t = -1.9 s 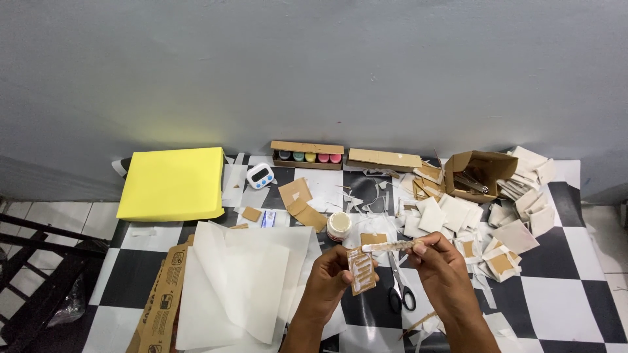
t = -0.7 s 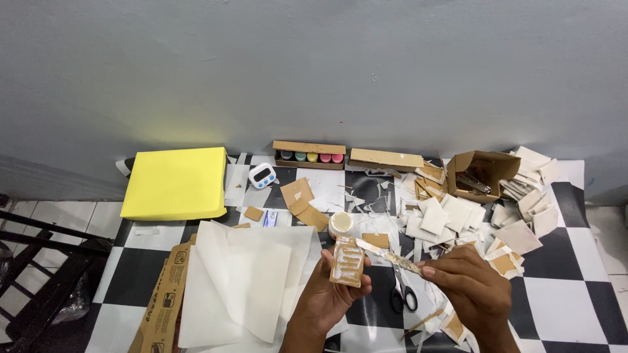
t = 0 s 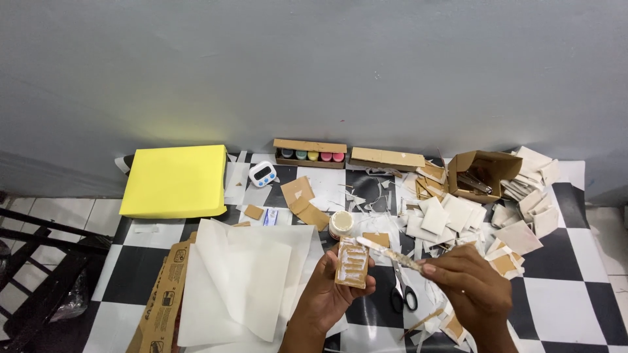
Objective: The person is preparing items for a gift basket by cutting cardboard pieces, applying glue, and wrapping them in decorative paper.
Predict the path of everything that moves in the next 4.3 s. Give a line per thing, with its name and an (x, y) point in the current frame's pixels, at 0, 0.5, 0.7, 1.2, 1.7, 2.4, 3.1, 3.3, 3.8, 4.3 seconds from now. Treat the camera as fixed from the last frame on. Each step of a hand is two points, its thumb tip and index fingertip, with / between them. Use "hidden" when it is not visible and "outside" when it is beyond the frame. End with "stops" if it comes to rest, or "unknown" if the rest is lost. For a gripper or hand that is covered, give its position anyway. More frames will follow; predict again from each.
small glued cardboard rectangle: (352, 264) (349, 264) (347, 263) (352, 266) (351, 264) (358, 265) (348, 250) (339, 243) stops
flat glue spreader stick: (392, 255) (389, 258) (394, 262) (392, 257) (388, 265) (387, 257) (384, 259) (381, 268) (381, 268) (386, 265)
left hand: (329, 252)/(358, 247) (324, 254)/(354, 246) (323, 253)/(353, 242) (329, 258)/(358, 250) (327, 257)/(359, 248) (336, 257)/(361, 250) (331, 253)/(348, 231) (324, 249)/(339, 226) (319, 248)/(331, 224) (320, 249)/(337, 225)
right hand: (425, 277)/(425, 267) (424, 280)/(424, 270) (429, 279)/(430, 273) (425, 276)/(426, 268) (422, 283)/(422, 272) (419, 278)/(421, 266) (413, 276)/(414, 268) (413, 281)/(413, 274) (414, 279)/(416, 275) (419, 280)/(418, 275)

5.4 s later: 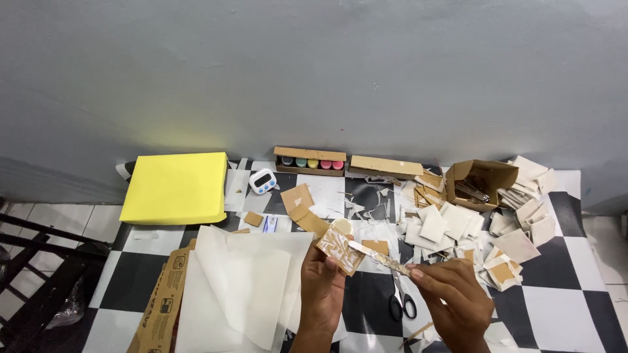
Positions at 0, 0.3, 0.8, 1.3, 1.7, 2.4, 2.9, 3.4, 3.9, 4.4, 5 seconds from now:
small glued cardboard rectangle: (341, 251) (332, 246) (331, 244) (301, 248) (295, 255) (308, 252) (299, 252) (309, 258) (341, 266) (352, 274) (358, 272)
flat glue spreader stick: (383, 259) (379, 262) (375, 261) (372, 239) (349, 229) (343, 229) stops
long white paper sheet: (281, 285) (281, 285) (281, 285) (281, 285) (281, 285) (281, 285) (281, 285) (281, 285) (281, 285) (281, 285) (266, 253)
bunch of white paper scraps: hidden hidden hidden hidden hidden (444, 310) (438, 316) (405, 274) hidden hidden hidden
left hand: (332, 260)/(330, 229) (327, 257)/(325, 231) (327, 257)/(326, 234) (293, 256)/(303, 239) (289, 259)/(304, 250) (291, 256)/(307, 244) (276, 255)/(298, 243) (289, 258)/(311, 248) (330, 265)/(350, 258) (352, 278)/(353, 268) (277, 272)/(280, 265)
right hand: (412, 277)/(414, 273) (404, 282)/(408, 276) (403, 280)/(404, 276) (386, 247)/(383, 241) (361, 233)/(353, 228) (378, 298)/(376, 284) (443, 314)/(451, 286) (414, 271)/(410, 251) (374, 282)/(388, 245) (360, 302)/(364, 261) (365, 308)/(372, 263)

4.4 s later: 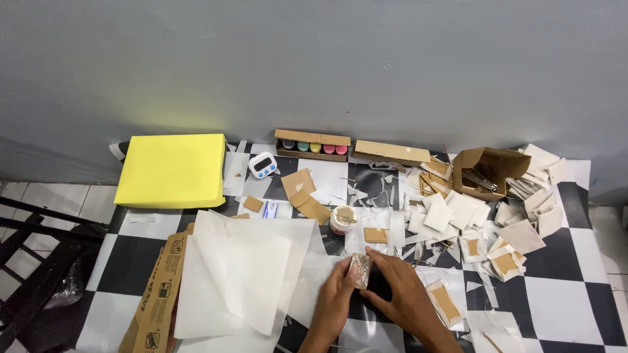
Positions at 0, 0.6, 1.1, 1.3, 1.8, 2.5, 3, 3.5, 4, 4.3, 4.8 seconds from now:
long white paper sheet: (280, 273) (268, 246) (264, 237) (284, 239) (335, 238) (357, 248) (337, 264) (401, 296) (441, 299) (387, 294) (293, 302)
left hand: (355, 269)/(356, 257) (278, 261)/(281, 253) (241, 251)/(248, 226) (270, 241)/(277, 216) (328, 226)/(309, 185) (277, 283)/(293, 228) (251, 242)/(255, 236) (283, 328)/(293, 318) outside/(293, 339) (221, 289)/(229, 288) (220, 213)/(217, 208)
right hand: (362, 291)/(367, 251) (367, 298)/(375, 253) (372, 286)/(375, 273) (345, 287)/(353, 241) (354, 252)/(340, 248) (399, 280)/(387, 259) (399, 269)/(398, 257) (493, 285)/(485, 254) (549, 291)/(560, 271) (532, 305)/(533, 268) (444, 319)/(428, 310)

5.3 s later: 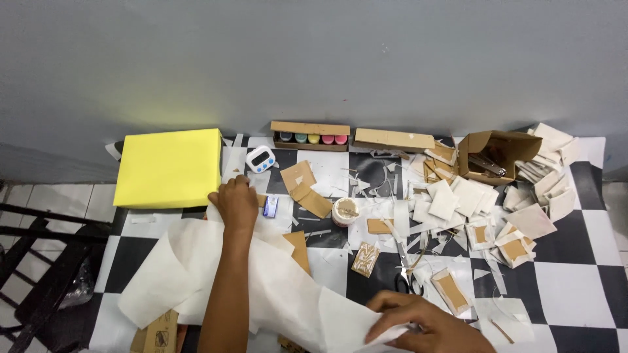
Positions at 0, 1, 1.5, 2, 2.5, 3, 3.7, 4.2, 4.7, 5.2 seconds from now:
small glued cardboard rectangle: (366, 259) (366, 259) (366, 259) (366, 259) (366, 259) (366, 259) (390, 254) (382, 258) (380, 264) (375, 258)
long white paper sheet: (270, 284) (224, 278) stops
small white paper rectangle: hidden (321, 222) (366, 240) (364, 265) (364, 265) (362, 270) (389, 252) (381, 256) (379, 261) (374, 256)
medium translucent paper sheet: hidden (303, 194) (331, 207) (330, 223) stops
left hand: (250, 188)/(247, 183) (308, 231)/(310, 214) (344, 253)/(333, 239) (351, 274)/(346, 266) (349, 275)/(349, 271) (350, 281)/(347, 275) (376, 253)/(373, 260) (373, 246)/(370, 254) (375, 251)/(367, 255) (371, 242)/(362, 248)
right hand: (391, 339)/(367, 342) (302, 175)/(297, 162) (377, 235)/(377, 234) (372, 259)/(378, 258) (371, 259)/(379, 257) (370, 263)/(377, 261) (395, 246)/(399, 244) (387, 253)/(388, 250) (379, 263)/(371, 251) (376, 267)/(384, 267)

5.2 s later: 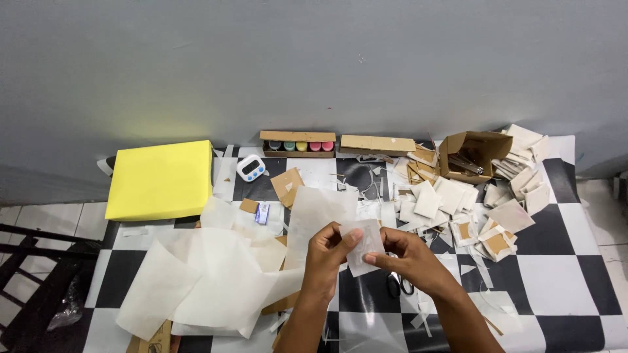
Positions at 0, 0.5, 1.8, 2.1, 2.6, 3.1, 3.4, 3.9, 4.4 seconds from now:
small glued cardboard rectangle: (363, 247) (361, 246) (364, 247) (362, 245) (368, 236) (366, 234) (371, 242) (347, 228) (338, 225)
small white paper rectangle: (363, 247) (361, 246) (365, 247) (362, 245) (368, 236) (363, 231) (370, 238) (346, 227) (337, 224)
black-handled scissors: (397, 282) (397, 282) (397, 282) (397, 282) (397, 282) (397, 282) (397, 282) (394, 263) (397, 266)
left hand: (359, 233)/(352, 240) (364, 232)/(353, 240) (368, 235)/(364, 243) (370, 236)/(365, 239) (363, 233)/(351, 228) (366, 237)/(373, 238) (373, 244)/(376, 242) (351, 228)/(348, 217) (339, 228)/(335, 213)
right hand: (366, 258)/(373, 257) (365, 261)/(380, 261) (367, 255)/(365, 256) (364, 258)/(363, 253) (372, 247)/(375, 247) (372, 261)/(378, 244) (381, 250)/(388, 234) (396, 288)/(403, 281) (408, 292)/(399, 280)

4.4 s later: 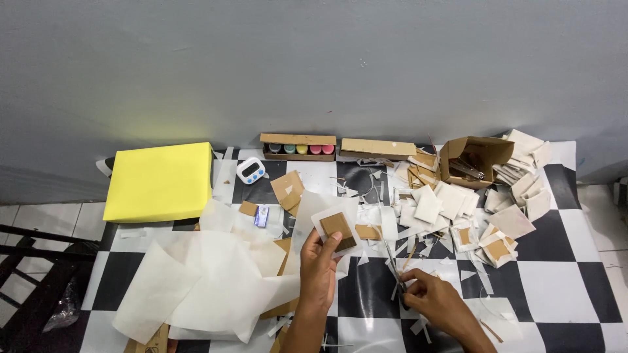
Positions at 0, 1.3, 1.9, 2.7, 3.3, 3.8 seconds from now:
small glued cardboard rectangle: (338, 231) (349, 231) (349, 231) (353, 233) (358, 237) (361, 240)
small white paper rectangle: (337, 230) (348, 230) (347, 230) (350, 232) (355, 236) (358, 239)
black-handled scissors: (396, 273) (380, 272) (380, 271) (381, 270) (381, 265) (382, 263)
left hand: (338, 234)/(334, 218) (351, 234)/(351, 221) (350, 234)/(349, 219) (354, 236)/(354, 222) (360, 239)/(362, 229) (362, 243)/(365, 238)
right hand: (407, 299)/(399, 286) (374, 298)/(364, 265) (372, 296)/(366, 265) (373, 295)/(370, 261) (374, 291)/(370, 263) (375, 285)/(375, 259)

